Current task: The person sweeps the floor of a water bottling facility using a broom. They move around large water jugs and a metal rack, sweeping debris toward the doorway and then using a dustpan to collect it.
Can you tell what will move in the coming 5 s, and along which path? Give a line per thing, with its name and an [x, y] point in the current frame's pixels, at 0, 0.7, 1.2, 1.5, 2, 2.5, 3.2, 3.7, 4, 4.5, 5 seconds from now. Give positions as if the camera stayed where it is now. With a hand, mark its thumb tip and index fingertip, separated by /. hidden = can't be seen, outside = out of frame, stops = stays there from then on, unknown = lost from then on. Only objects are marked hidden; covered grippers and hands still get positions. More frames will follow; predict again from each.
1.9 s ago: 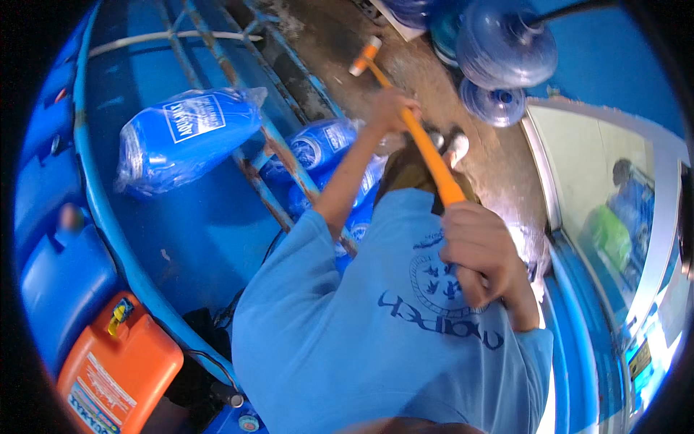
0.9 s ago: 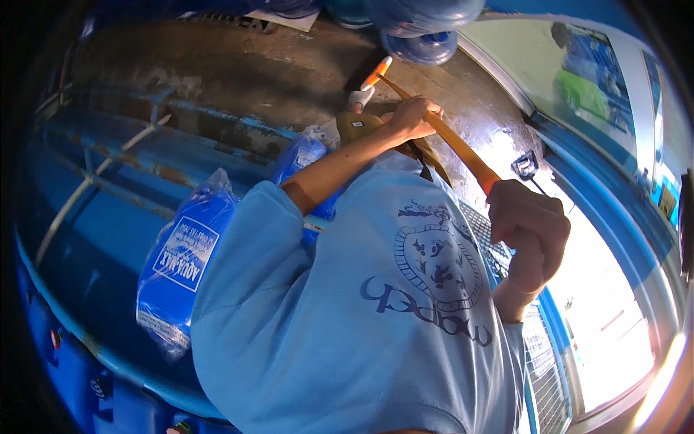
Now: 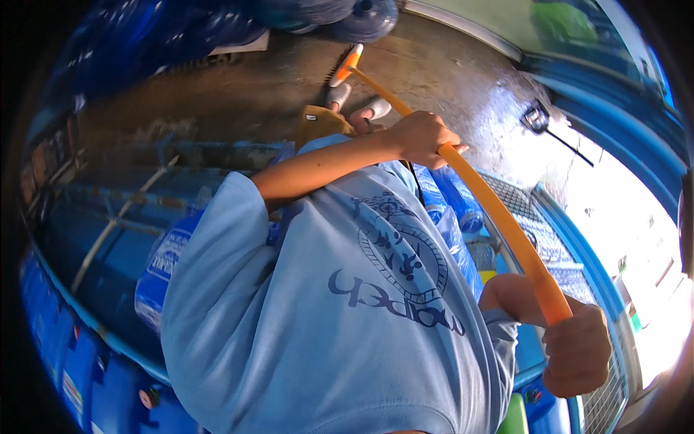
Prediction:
orange-handled broom: [447, 154] [223, 135] [238, 109] [228, 113] [274, 90] [263, 111] [173, 130] [241, 106] [269, 113] [246, 114] [181, 123]
left hand: [460, 151]/[439, 151] [242, 117]/[240, 126] [296, 95]/[292, 95] [296, 96]/[289, 96] [323, 89]/[323, 86] [318, 109]/[320, 106] [198, 109]/[195, 116] [291, 100]/[288, 101] [323, 113]/[315, 115] [281, 111]/[277, 109] [218, 107]/[215, 109]
right hand: [546, 368]/[552, 365] [249, 145]/[251, 148] [203, 196]/[208, 197] [174, 251]/[197, 254] [258, 186]/[265, 192] [256, 301]/[264, 297] [163, 153]/[167, 155] [208, 173]/[213, 183] [238, 241]/[243, 239] [264, 143]/[267, 149] [176, 160]/[174, 162]

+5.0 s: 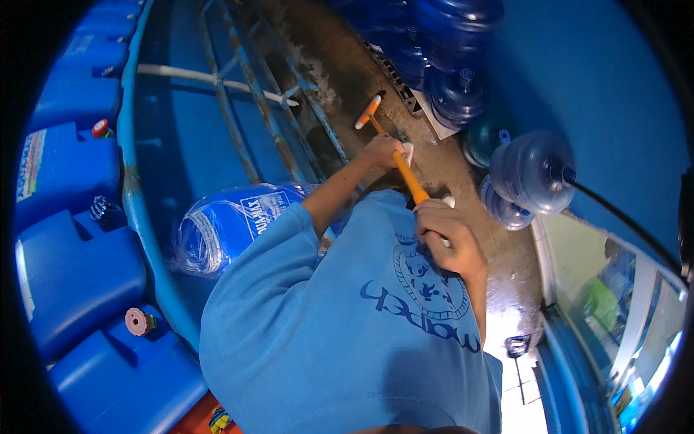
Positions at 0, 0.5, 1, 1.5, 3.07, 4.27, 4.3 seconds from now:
orange-handled broom: [399, 161] [347, 94] [305, 23] outside outside [291, 1] outside
left hand: [401, 163]/[398, 159] [366, 109]/[360, 109] [328, 37]/[322, 37] [312, 15]/[311, 15] [308, 20]/[309, 21] [305, 30]/[307, 34] [304, 28]/[306, 32]
right hand: [429, 235]/[428, 236] [349, 114]/[352, 115] [308, 35]/[309, 34] outside outside outside outside

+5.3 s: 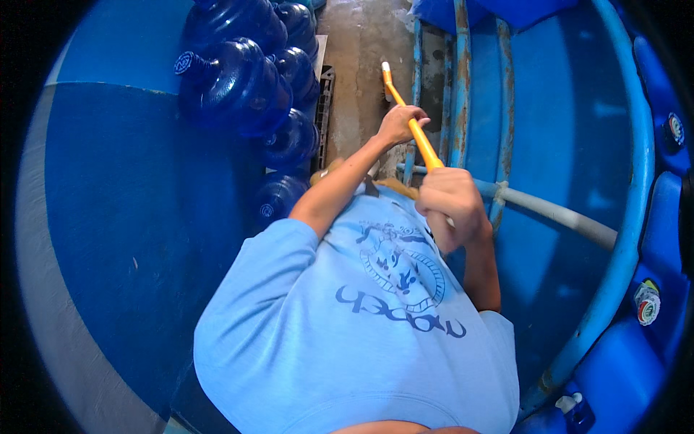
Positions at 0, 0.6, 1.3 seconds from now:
orange-handled broom: [414, 126] [429, 147] [397, 31]
left hand: [428, 121]/[421, 120] [419, 168]/[418, 162] [398, 65]/[405, 65]
right hand: [427, 210]/[429, 210] [459, 156]/[441, 146] outside

